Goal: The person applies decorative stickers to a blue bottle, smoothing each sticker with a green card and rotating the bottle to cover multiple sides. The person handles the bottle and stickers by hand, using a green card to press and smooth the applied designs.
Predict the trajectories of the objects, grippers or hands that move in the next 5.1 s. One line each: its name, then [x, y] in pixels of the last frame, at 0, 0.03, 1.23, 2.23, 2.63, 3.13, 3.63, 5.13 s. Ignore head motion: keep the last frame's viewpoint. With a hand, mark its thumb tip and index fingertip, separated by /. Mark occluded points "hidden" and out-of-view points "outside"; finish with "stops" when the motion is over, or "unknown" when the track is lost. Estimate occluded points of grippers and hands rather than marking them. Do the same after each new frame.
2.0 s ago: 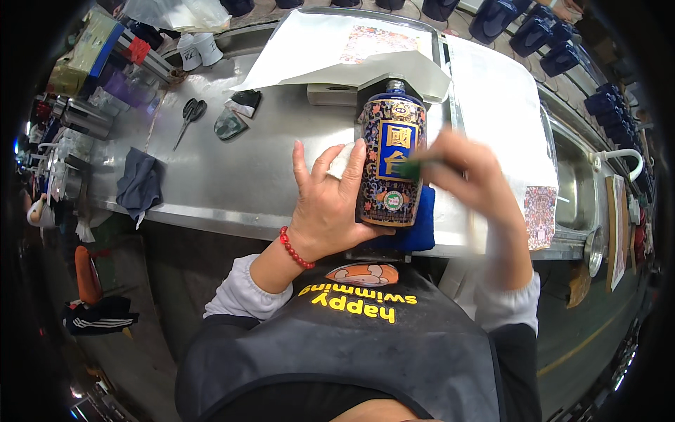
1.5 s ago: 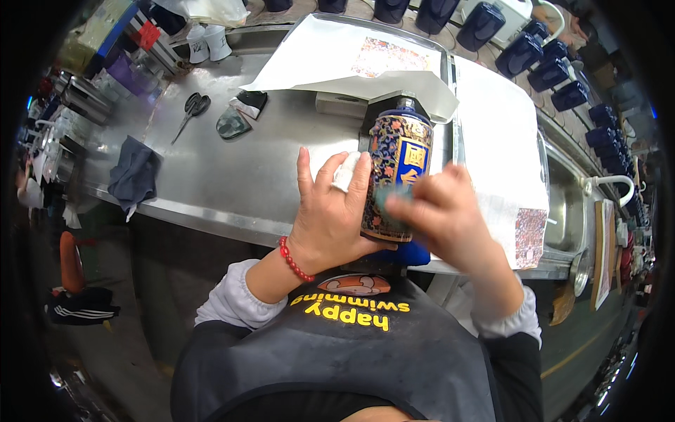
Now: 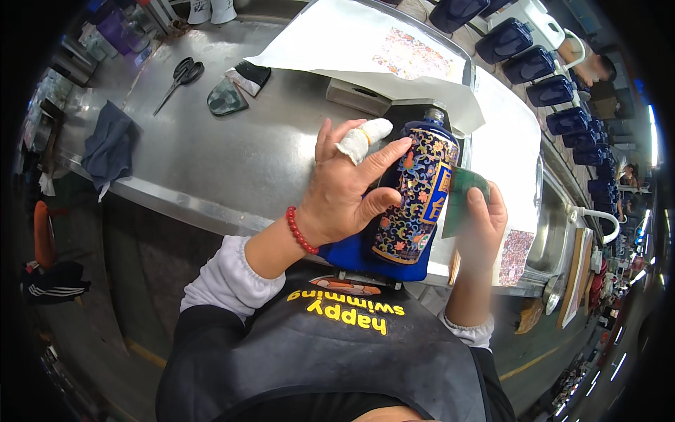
green smoothing card: [463, 200] [463, 200] [463, 200] [462, 200] [462, 199] [463, 198] [465, 201] [424, 260]
left hand: [404, 201]/[403, 138] [402, 196]/[402, 136] [410, 133]/[394, 128] [411, 132]/[397, 131] [408, 128]/[397, 131] [402, 166]/[390, 134] [397, 177]/[390, 134] [384, 250]/[373, 153]
right hand: [473, 190]/[466, 179] [473, 190]/[466, 180] [475, 189]/[468, 180] [473, 189]/[465, 180] [474, 188]/[466, 179] [475, 188]/[466, 179] [477, 193]/[471, 181] [414, 267]/[407, 248]

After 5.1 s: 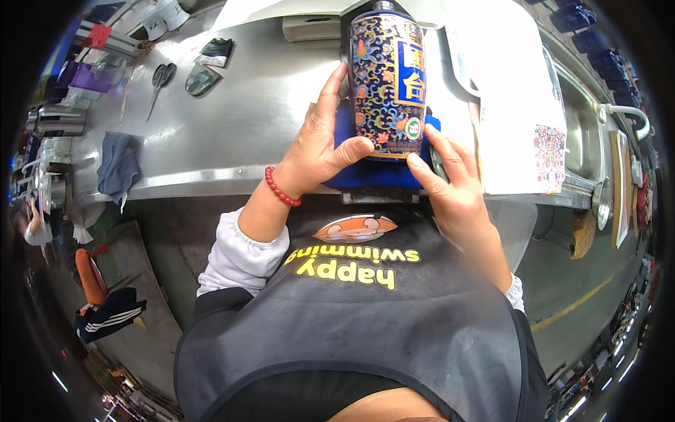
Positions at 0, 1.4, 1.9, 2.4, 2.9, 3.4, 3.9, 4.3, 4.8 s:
green smoothing card: [437, 164] [428, 148] [419, 183] [425, 164] [453, 90] [360, 16] [437, 60] [439, 68] [404, 44]
left hand: [375, 154]/[339, 67] [397, 172]/[357, 79] [386, 169]/[339, 80] [370, 145]/[337, 80] [387, 173]/[395, 100] [343, 150]/[332, 90] [384, 167]/[345, 92] [387, 166]/[388, 79] [364, 49]/[367, 9]
right hand: [431, 177]/[408, 151] [430, 160]/[432, 146] [431, 191]/[427, 180] [432, 173]/[436, 159] [445, 85]/[445, 78] [375, 41]/[380, 35] [422, 76]/[423, 59] [437, 58]/[437, 49] [409, 28]/[409, 21]

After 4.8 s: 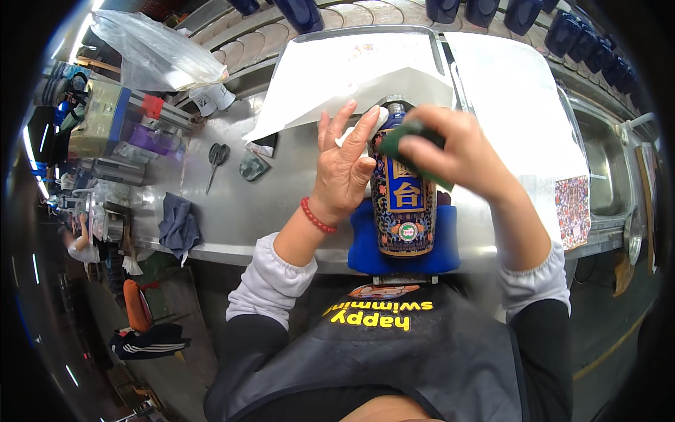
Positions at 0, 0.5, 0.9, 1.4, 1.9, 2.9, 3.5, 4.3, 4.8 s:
green smoothing card: [413, 148] [435, 159] [428, 204] [433, 255] [434, 225] [461, 219] [457, 235] [448, 212] [439, 196]
left hand: [377, 165]/[380, 115] [361, 144]/[375, 118] [361, 132]/[379, 113] [361, 132]/[381, 117] [406, 250]/[401, 190] [400, 241]/[371, 177] [408, 247]/[362, 171] [419, 250]/[369, 172] [423, 250]/[371, 174]
right hand: [415, 132]/[416, 121] [442, 134]/[436, 133] [436, 190]/[436, 180] [437, 267]/[436, 260] [437, 216]/[442, 197] [451, 227]/[456, 212] [444, 246]/[452, 223] [450, 197]/[449, 185] [440, 180]/[438, 150]

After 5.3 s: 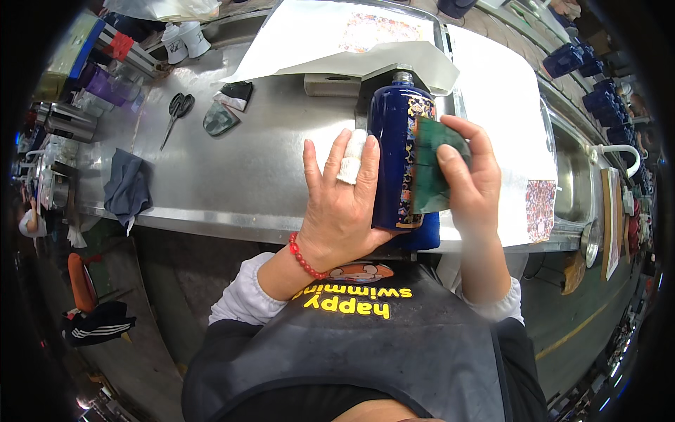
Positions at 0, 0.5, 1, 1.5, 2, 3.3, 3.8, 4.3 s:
blue decorated bottle: [401, 155] [399, 146] [398, 142] [400, 140] [402, 154] [400, 154] [400, 155] [402, 149]
green smoothing card: [438, 165] [453, 151] [453, 141] [459, 147] [450, 161] [448, 163] [448, 163] hidden
left hand: [406, 225]/[369, 139] [433, 267]/[431, 166] [462, 234]/[435, 140] [461, 200]/[439, 115] [387, 93]/[388, 86] [395, 91]/[383, 90] stops
right hand: [444, 146]/[442, 121] [455, 146]/[452, 124] [453, 148]/[449, 128] [451, 150]/[447, 128] [453, 153]/[455, 131] stops

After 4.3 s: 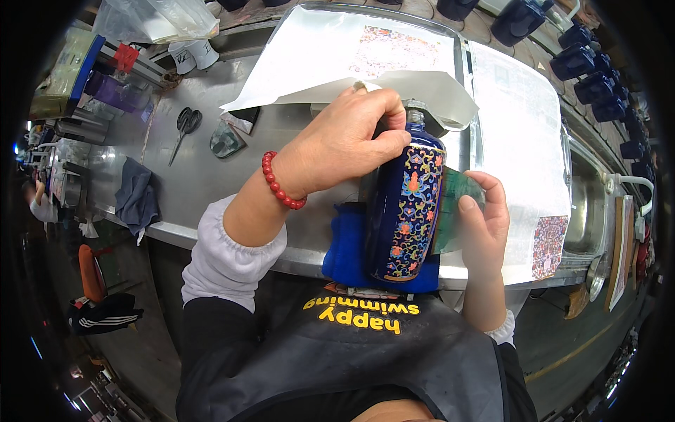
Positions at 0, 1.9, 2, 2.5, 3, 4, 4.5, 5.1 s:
blue decorated bottle: [406, 200] [406, 201] [406, 201] [408, 201] [405, 200] [406, 208] [400, 198] [383, 188]
green smoothing card: hidden [455, 208] [455, 208] [455, 209] [452, 209] [466, 181] [449, 197] [540, 221]
left hand: [406, 138]/[390, 134] [402, 136]/[392, 129] [402, 136]/[392, 129] [400, 174]/[419, 138] [394, 175]/[388, 122] [421, 248]/[404, 158] [388, 261]/[369, 197] unknown

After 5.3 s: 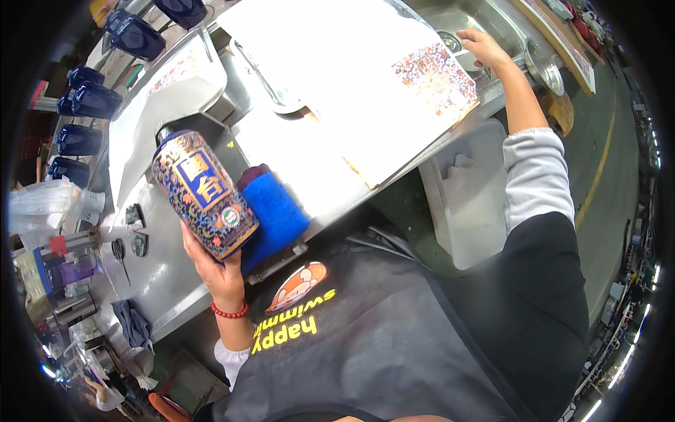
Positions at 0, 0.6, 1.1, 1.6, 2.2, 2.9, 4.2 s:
blue decorated bottle: [205, 192] [198, 202] [198, 198] [199, 196] [199, 197] [205, 199] [184, 242]
green smoothing card: [408, 60] [474, 48] [464, 61] [469, 60] hidden hidden hidden
floral patterned sticker: [435, 83] [435, 83] [439, 80] [447, 80] [456, 72] [458, 31] [120, 350]
left hand: [235, 247]/[183, 218] [232, 257]/[183, 225] [230, 254]/[181, 223] [230, 252]/[182, 220] [231, 253]/[182, 221] [247, 246]/[184, 221] [130, 263]/[157, 165]
right hand: [461, 41]/[456, 35] [458, 32]/[451, 37] [431, 49]/[435, 51] [435, 52]/[445, 52] [452, 47]/[455, 43] [458, 45]/[470, 36] [180, 157]/[176, 142]

